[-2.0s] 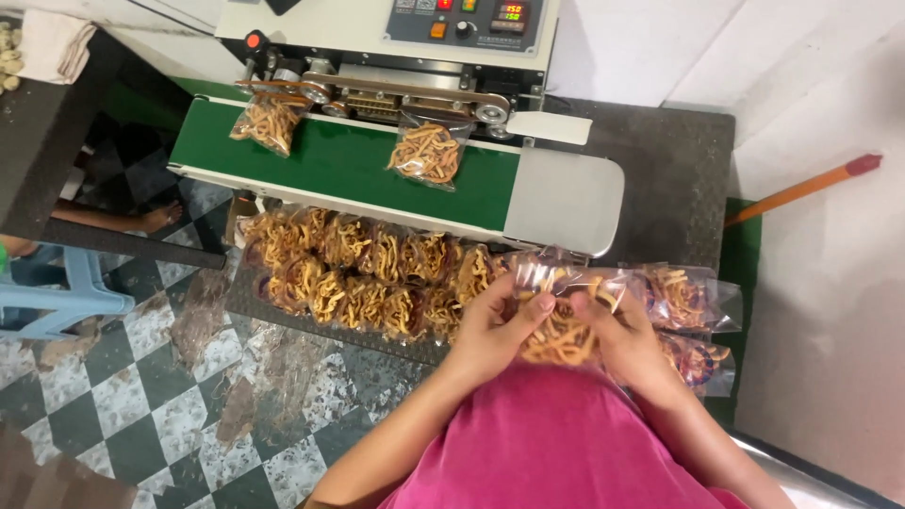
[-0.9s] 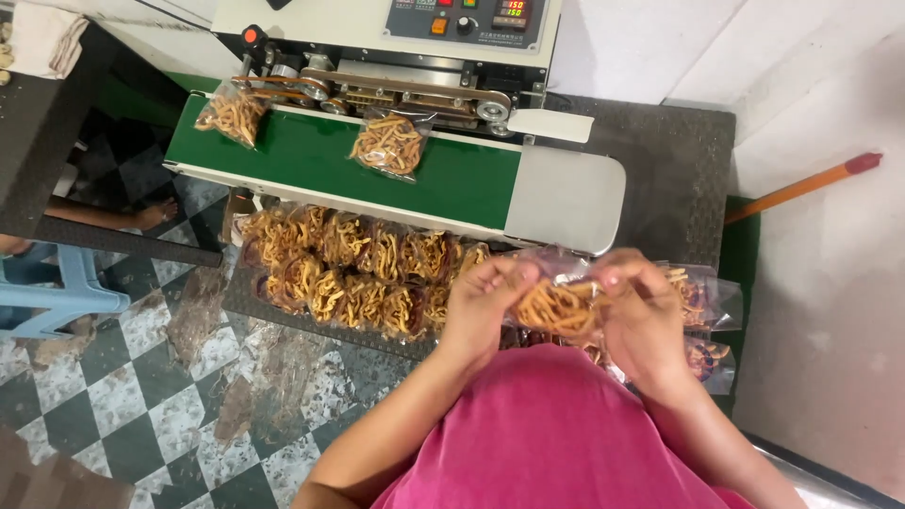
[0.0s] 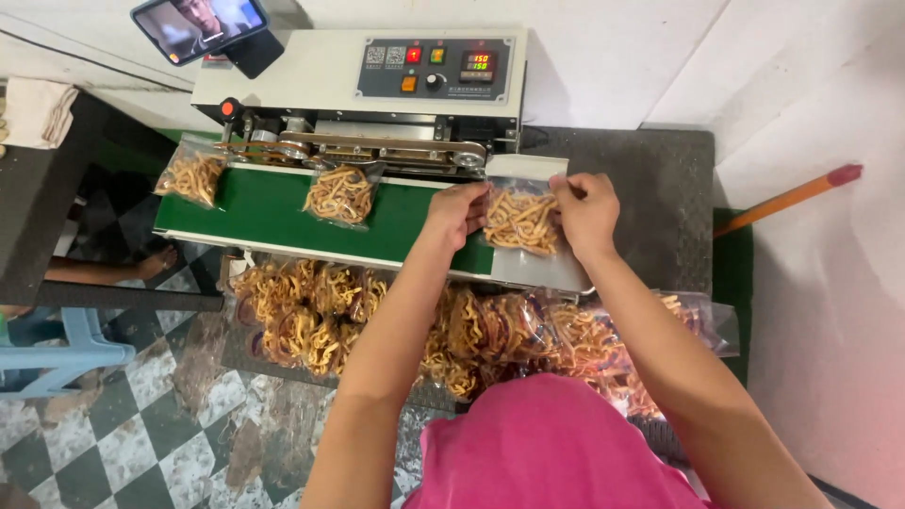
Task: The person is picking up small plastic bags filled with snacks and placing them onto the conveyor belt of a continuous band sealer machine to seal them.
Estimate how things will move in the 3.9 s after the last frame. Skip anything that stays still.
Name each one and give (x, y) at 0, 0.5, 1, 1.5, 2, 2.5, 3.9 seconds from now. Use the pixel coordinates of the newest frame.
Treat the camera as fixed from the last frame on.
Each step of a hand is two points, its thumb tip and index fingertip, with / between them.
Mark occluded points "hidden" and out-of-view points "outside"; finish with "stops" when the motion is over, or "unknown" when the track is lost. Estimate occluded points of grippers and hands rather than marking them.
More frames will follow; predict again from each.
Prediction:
clear bag of snack sticks: (522, 216) (499, 207) (453, 215) stops
clear bag of snack sticks: hidden hidden hidden hidden (498, 423) outside (539, 256)
left hand: (490, 184)/(486, 188) (469, 174)/(468, 178) (417, 337)/(419, 313) (450, 331)/(451, 327) (507, 441)/(509, 322) (570, 424)/(573, 388) (504, 206)/(501, 208)
right hand: (551, 181)/(561, 186) (545, 169)/(559, 173) (531, 167)/(561, 174) (539, 207)/(543, 205) (528, 445)/(529, 402) (586, 404)/(575, 390) (567, 206)/(563, 209)

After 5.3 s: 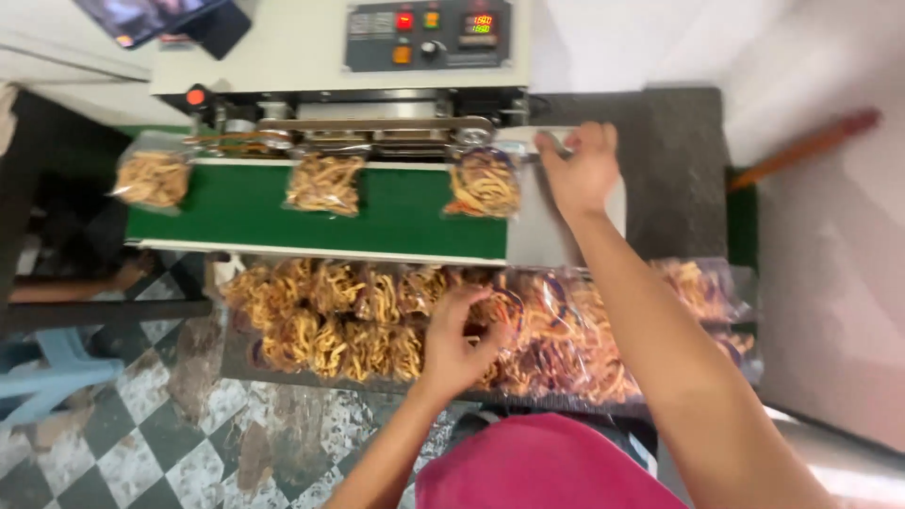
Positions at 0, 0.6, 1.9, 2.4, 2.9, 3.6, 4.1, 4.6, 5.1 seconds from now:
clear bag of snack sticks: (484, 182) (254, 223) stops
clear bag of snack sticks: hidden hidden outside outside (717, 501) (595, 263) (542, 194) (545, 213) (514, 302)
left hand: (505, 325)/(489, 292) (504, 321)/(503, 318) (610, 390)/(580, 330) (615, 426)/(597, 398) (585, 318)/(573, 312) (510, 191)/(509, 192) (481, 153)/(476, 157) (454, 201)/(460, 196) (578, 337)/(570, 334)
right hand: (542, 143)/(573, 147) (544, 134)/(572, 142) (603, 407)/(587, 346) (599, 414)/(591, 355) (598, 355)/(614, 317) (590, 176)/(586, 184) (562, 141)/(569, 145) (543, 142)/(564, 148) (590, 182)/(592, 176)

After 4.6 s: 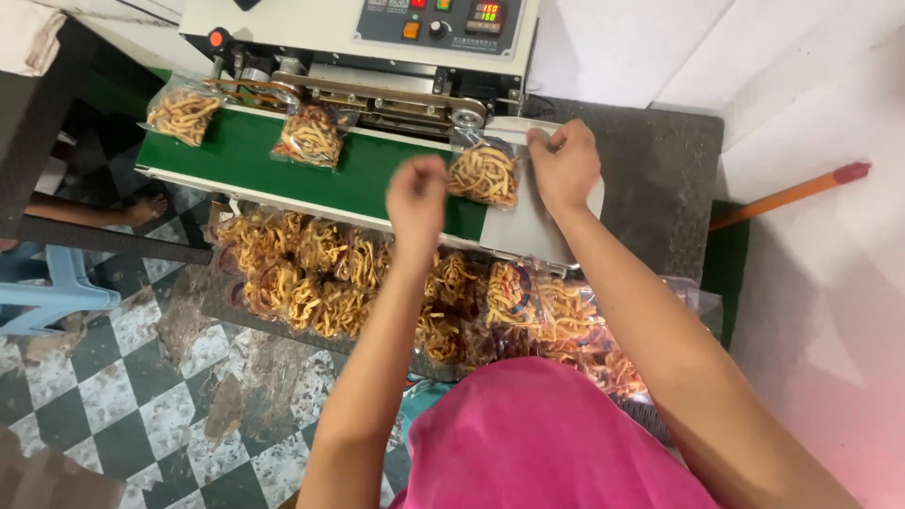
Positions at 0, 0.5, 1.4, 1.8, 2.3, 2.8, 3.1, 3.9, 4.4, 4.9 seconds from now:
clear bag of snack sticks: (484, 170) (419, 223) stops
clear bag of snack sticks: (512, 294) (511, 300) (548, 400) (566, 400) (574, 371) (589, 318) (579, 272) (511, 165) (492, 169) (403, 234)
left hand: (436, 174)/(443, 170) (533, 326)/(526, 322) (555, 366)/(560, 350) (567, 348)/(566, 340) (542, 316)/(537, 308) (550, 287)/(556, 277) (532, 230)/(527, 224) (480, 140)/(477, 144) (463, 136)/(459, 141) (385, 218)/(389, 218)
right hand: (534, 136)/(553, 146) (568, 178)/(571, 173) (552, 378)/(551, 343) (568, 351)/(568, 343) (595, 320)/(592, 322) (630, 256)/(618, 260) (625, 221)/(614, 229) (550, 139)/(558, 147) (541, 140)/(553, 145) (606, 272)/(613, 265)

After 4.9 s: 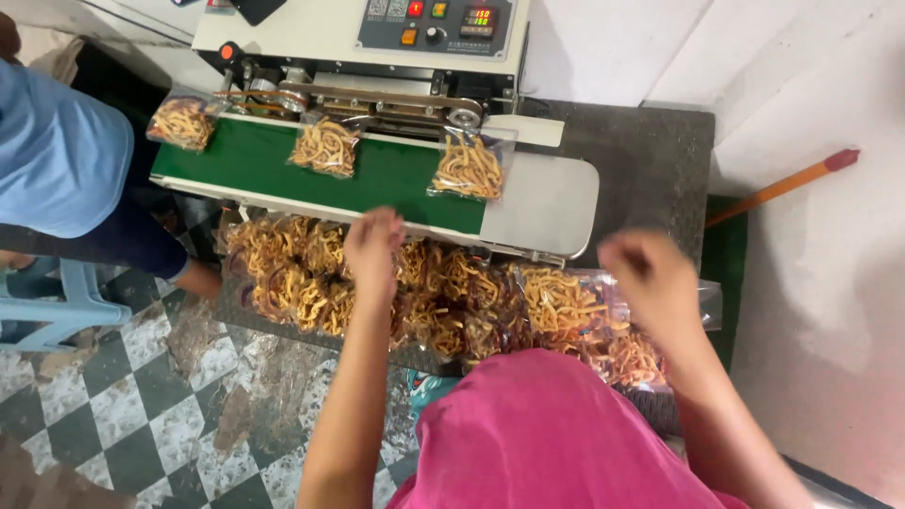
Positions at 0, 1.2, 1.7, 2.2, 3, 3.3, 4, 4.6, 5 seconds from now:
clear bag of snack sticks: (559, 300) (531, 342) (531, 344) (537, 346) (535, 338) (542, 324) (552, 351) (544, 261) (540, 201)
left hand: (386, 215)/(389, 215) (528, 343)/(539, 307) (541, 346)/(549, 320) (555, 348)/(557, 318) (542, 305)/(539, 299) (525, 282)/(531, 286) (534, 313)/(531, 312) (509, 223)/(503, 226) (508, 171)/(504, 176)
right hand: (600, 255)/(607, 248) (575, 357)/(560, 340) (555, 358)/(561, 339) (555, 353)/(558, 334) (535, 337)/(551, 338) (565, 329)/(580, 330) (550, 331)/(549, 324) (586, 227)/(576, 235) (577, 179)/(575, 186)

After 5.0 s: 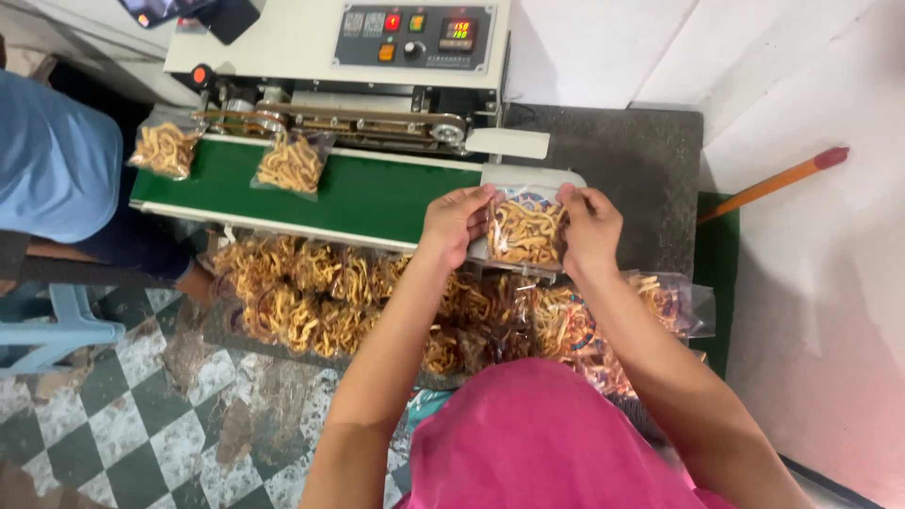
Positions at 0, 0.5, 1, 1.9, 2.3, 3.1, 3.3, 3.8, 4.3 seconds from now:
clear bag of snack sticks: (527, 228) (493, 162) (461, 186) (303, 332) stops
clear bag of snack sticks: hidden hidden hidden hidden (500, 366) (530, 373) (519, 370) (529, 371) (537, 360)
left hand: (496, 187)/(493, 191) (466, 149)/(463, 154) (441, 148)/(439, 154) (411, 245)/(410, 239) (481, 349)/(507, 325) (519, 359)/(536, 334) (512, 350)/(532, 339) (513, 348)/(538, 333) (530, 352)/(542, 327)
right hand: (567, 191)/(565, 199) (539, 146)/(542, 153) (522, 142)/(533, 151) (600, 343)/(597, 334) (547, 398)/(542, 400) (583, 365)/(558, 344) (559, 381)/(539, 342) (579, 370)/(572, 351) (593, 357)/(584, 348)

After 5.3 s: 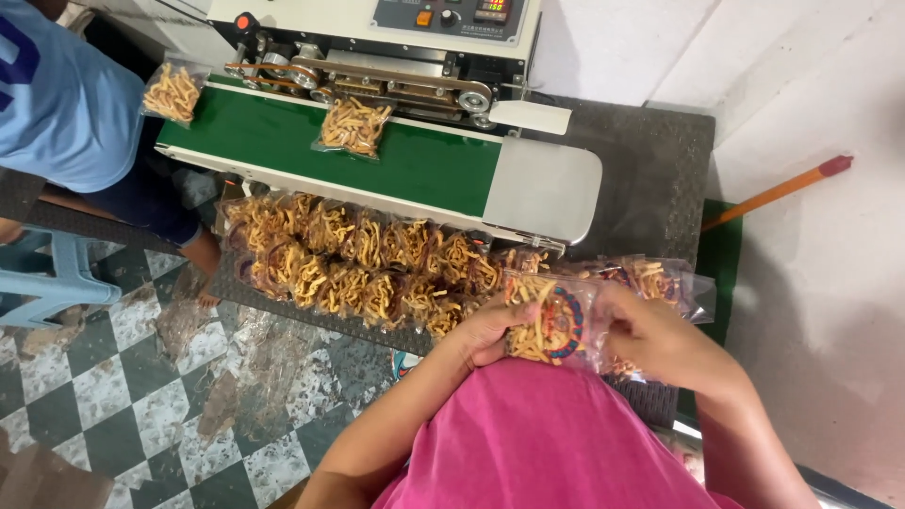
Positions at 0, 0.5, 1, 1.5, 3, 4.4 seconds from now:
clear bag of snack sticks: (552, 321) (543, 315) (547, 318) (547, 323) (554, 315) (536, 174)
left hand: (540, 312)/(556, 288) (543, 319)/(547, 289) (548, 326)/(550, 293) (551, 341)/(553, 297) (533, 268)/(527, 283) (508, 143)/(507, 145)
right hand: (600, 344)/(586, 320) (581, 352)/(584, 319) (600, 344)/(589, 332) (554, 366)/(560, 349) (548, 290)/(557, 278) (579, 145)/(580, 149)

